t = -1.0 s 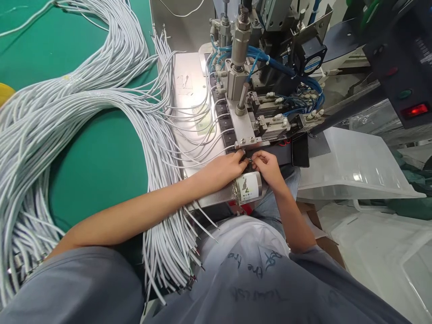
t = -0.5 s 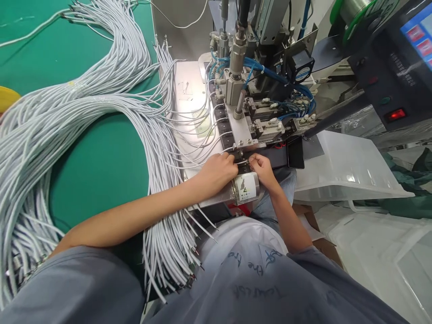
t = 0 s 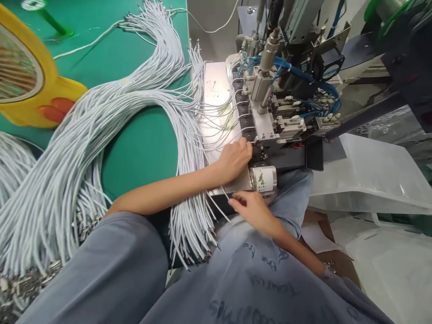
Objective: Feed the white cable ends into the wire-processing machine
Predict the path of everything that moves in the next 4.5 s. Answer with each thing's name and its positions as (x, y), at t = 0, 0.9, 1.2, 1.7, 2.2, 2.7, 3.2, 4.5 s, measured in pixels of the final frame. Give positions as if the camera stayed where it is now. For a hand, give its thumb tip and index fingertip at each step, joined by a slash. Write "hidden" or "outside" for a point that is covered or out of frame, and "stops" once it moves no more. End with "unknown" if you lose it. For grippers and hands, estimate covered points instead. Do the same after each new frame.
white cable: (246, 144) (244, 127) stops
white cable: (226, 194) (273, 156) (272, 157) (271, 159) (270, 158) (268, 158) (262, 154) (261, 154)
left hand: (242, 153)/(246, 149) (267, 157)/(272, 157) (269, 157)/(274, 159) (266, 160)/(272, 164) (265, 161)/(270, 164) (259, 159)/(262, 161) (252, 158)/(255, 161) (256, 159)/(259, 158)
right hand: (235, 198)/(233, 200) (273, 157)/(278, 152) (273, 156)/(271, 155) (275, 157)/(271, 163) (274, 156)/(272, 165) (273, 155)/(275, 169) (272, 155)/(268, 157) (272, 155)/(265, 154)

